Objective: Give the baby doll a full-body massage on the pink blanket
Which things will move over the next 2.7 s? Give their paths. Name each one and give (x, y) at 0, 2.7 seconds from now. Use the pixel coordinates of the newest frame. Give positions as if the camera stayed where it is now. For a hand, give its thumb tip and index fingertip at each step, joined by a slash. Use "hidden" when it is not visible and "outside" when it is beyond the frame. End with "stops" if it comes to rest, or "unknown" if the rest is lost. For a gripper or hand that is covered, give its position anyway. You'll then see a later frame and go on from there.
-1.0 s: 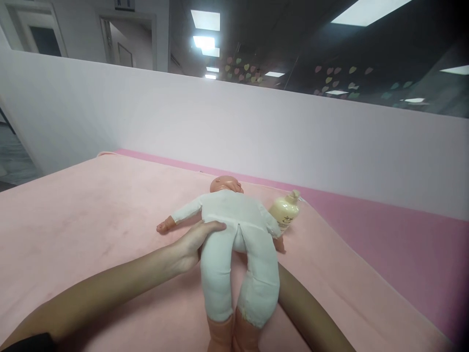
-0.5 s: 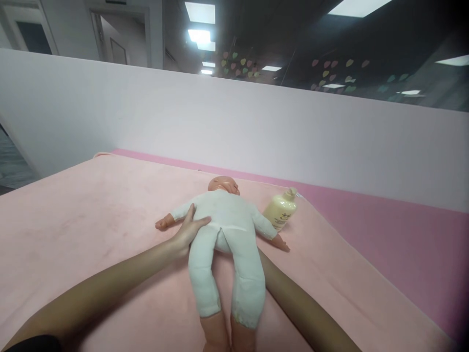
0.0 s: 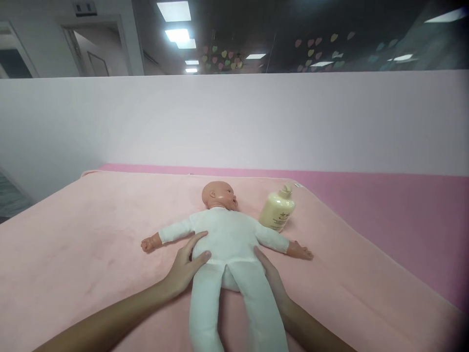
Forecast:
baby doll with white body: (229, 259) (219, 260)
left hand: (210, 248)/(209, 233) (200, 189)/(205, 185)
right hand: (251, 244)/(240, 245) (219, 183)/(217, 182)

